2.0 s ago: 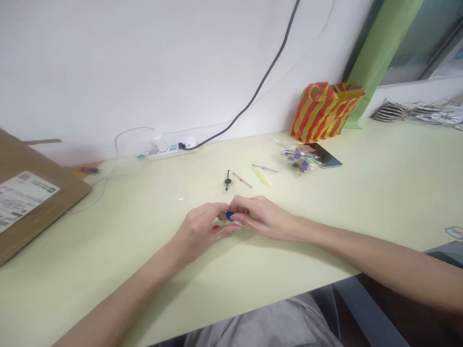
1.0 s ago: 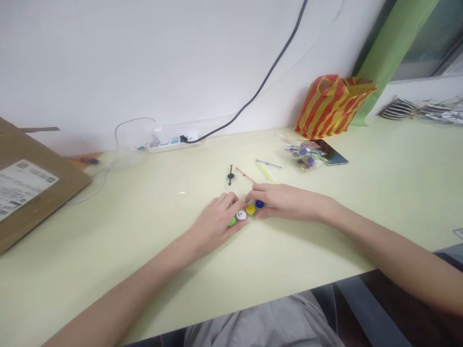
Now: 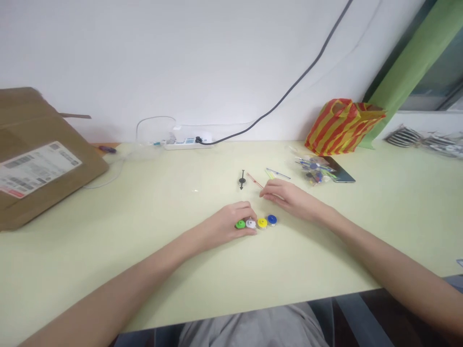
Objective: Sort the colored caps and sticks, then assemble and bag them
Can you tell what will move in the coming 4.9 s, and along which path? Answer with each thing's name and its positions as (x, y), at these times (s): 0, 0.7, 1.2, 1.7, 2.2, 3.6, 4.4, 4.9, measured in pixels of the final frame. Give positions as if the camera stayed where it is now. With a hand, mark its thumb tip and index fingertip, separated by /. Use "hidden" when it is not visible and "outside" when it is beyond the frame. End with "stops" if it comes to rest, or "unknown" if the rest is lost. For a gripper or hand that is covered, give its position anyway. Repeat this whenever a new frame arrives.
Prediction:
black cap: (242, 180) (240, 167) (254, 200) (255, 207) (255, 213) (235, 197) (221, 186) (244, 203)
black stick: (242, 178) (248, 187) (255, 198) (260, 206) (262, 218) (258, 173) (259, 173) hidden
blue stick: (279, 173) (279, 173) (279, 173) (279, 173) (279, 173) hidden (264, 172) (268, 173)
green stick: (271, 175) (271, 175) (271, 175) (271, 175) (271, 175) (262, 174) (262, 174) (273, 177)
left hand: (257, 232)/(258, 227) (241, 204)/(244, 202) (252, 209)/(251, 198) (254, 213)/(251, 210) (257, 218)/(254, 217) (240, 200)/(234, 202) (222, 191)/(223, 185) (245, 211)/(238, 206)
right hand: (266, 198)/(260, 202) (242, 173)/(239, 170) (254, 206)/(252, 200) (261, 208)/(257, 207) (263, 209)/(257, 212) (264, 178)/(258, 166) (268, 177)/(265, 160) (246, 202)/(242, 205)

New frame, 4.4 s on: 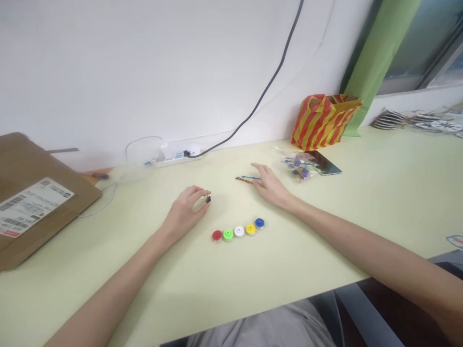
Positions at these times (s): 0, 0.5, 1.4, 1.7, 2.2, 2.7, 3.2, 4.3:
green cap: (229, 234) (229, 234) hidden hidden hidden hidden (224, 206) (224, 209)
white cap: (239, 231) (239, 231) (239, 231) hidden hidden hidden (233, 204) (233, 207)
yellow cap: (250, 229) (250, 229) (250, 229) (250, 228) (247, 220) (244, 212) (242, 205) (242, 205)
blue cap: (260, 223) (260, 223) (260, 223) (260, 223) (259, 218) (251, 201) stops
black cap: (208, 199) (227, 213) (273, 216) (271, 219) (269, 215) (260, 199) stops
clear plastic bag: (295, 161) (295, 161) (295, 161) (295, 161) (295, 161) (295, 161) (295, 161) (297, 142)
left hand: (209, 202)/(211, 196) (231, 220)/(224, 216) (254, 241)/(251, 220) (259, 240)/(251, 224) (263, 224)/(258, 218) (258, 206)/(252, 203) (242, 206)/(238, 191) (219, 216)/(222, 192)
right hand: (255, 181)/(250, 166) (229, 212)/(227, 215) (278, 224)/(273, 218) (274, 236)/(266, 216) (273, 226)/(269, 216) (259, 209)/(259, 203) (260, 212)/(255, 200) (298, 148)/(300, 139)

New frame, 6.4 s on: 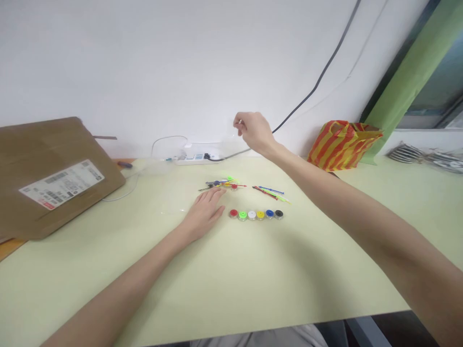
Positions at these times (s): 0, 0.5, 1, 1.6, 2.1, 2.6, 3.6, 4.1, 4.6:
clear plastic bag: (231, 145) (283, 125) (208, 197) (246, 209) (236, 188) (238, 183) (165, 191) (172, 190) hidden
left hand: (223, 206)/(228, 192) (232, 198)/(237, 185) (206, 184)/(218, 177) (230, 196)/(232, 198) (219, 189)/(225, 191) (220, 188)/(224, 191) (172, 191)/(164, 179) (168, 189)/(164, 181) (188, 185)/(195, 175)
right hand: (241, 125)/(234, 130) (308, 154)/(303, 150) (232, 202)/(228, 180) (256, 200)/(258, 210) (242, 217)/(240, 222) (246, 219)/(245, 245) (251, 213)/(252, 235) (233, 182)/(233, 180) (239, 188)/(238, 192)

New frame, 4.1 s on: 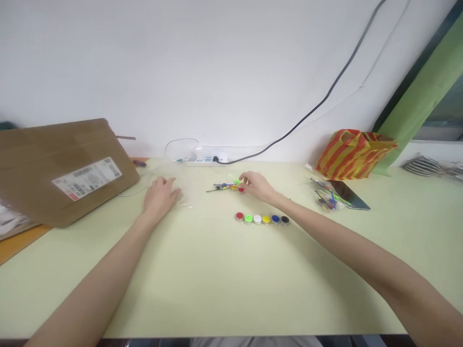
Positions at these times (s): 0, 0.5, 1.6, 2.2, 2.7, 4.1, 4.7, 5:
red cap: (241, 190) (245, 189) (265, 218) (254, 220) (253, 219) (293, 217) stops
red stick: (247, 189) (247, 189) (269, 221) (283, 189) (274, 195) stops
left hand: (179, 188)/(175, 179) (199, 185)/(206, 175) (267, 225)/(263, 227) (261, 223)/(254, 221) (261, 225)/(251, 220) (246, 204)/(253, 187) (254, 222)/(264, 215) (253, 223)/(263, 212)
right hand: (241, 185)/(241, 183) (246, 191)/(245, 194) (266, 221)/(270, 219) (288, 187)/(283, 186) (268, 210)/(263, 209) (298, 220)/(293, 217) (248, 186)/(241, 180) (237, 186)/(234, 187)

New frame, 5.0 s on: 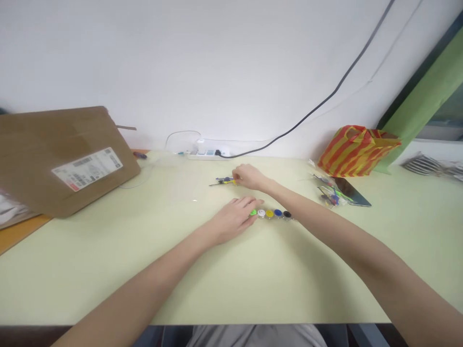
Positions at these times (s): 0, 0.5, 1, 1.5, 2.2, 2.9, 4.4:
yellow cap: (235, 181) (268, 208) (272, 214) (271, 224) (270, 226) (255, 208) (261, 214)
yellow stick: (233, 181) (271, 203) (271, 207) (272, 224) (271, 225) (289, 228) hidden
left hand: (257, 217)/(266, 207) (267, 219)/(268, 210) (269, 220)/(268, 222) (268, 227)/(264, 231) (266, 229)/(263, 233) (254, 212)/(248, 216) (265, 223)/(250, 222)
right hand: (239, 180)/(236, 182) (272, 209)/(275, 209) (276, 221)/(278, 219) (274, 228)/(279, 224) (270, 229)/(275, 227) (279, 206)/(279, 208) (280, 197)/(274, 198)

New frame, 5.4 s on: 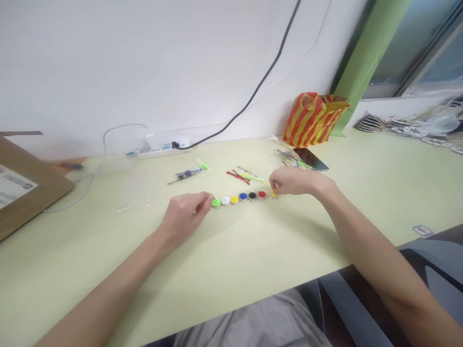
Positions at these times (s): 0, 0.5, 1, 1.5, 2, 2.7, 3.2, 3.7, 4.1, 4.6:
green cap: (203, 167) (203, 167) (203, 168) (204, 168) (211, 183) (230, 212) (232, 219) (218, 204) (222, 207) (227, 210)
green stick: (203, 164) (203, 164) (204, 166) (207, 170) (215, 179) (232, 202) (235, 208) (245, 176) stops
left hand: (210, 199)/(212, 207) (210, 200)/(207, 212) (207, 201)/(199, 216) (208, 201)/(200, 217) (216, 198)/(210, 181) (232, 218)/(229, 215) (234, 225)/(230, 224) (223, 207)/(222, 203) (227, 214)/(218, 210) (235, 222)/(226, 211)
right hand: (281, 193)/(280, 193) (263, 173)/(263, 176) (207, 164)/(207, 164) (204, 167)/(204, 167) (220, 183)/(220, 177) (233, 215)/(241, 210) (235, 221)/(239, 217) (249, 175)/(239, 174) (229, 212)/(230, 217) (227, 212)/(230, 207)

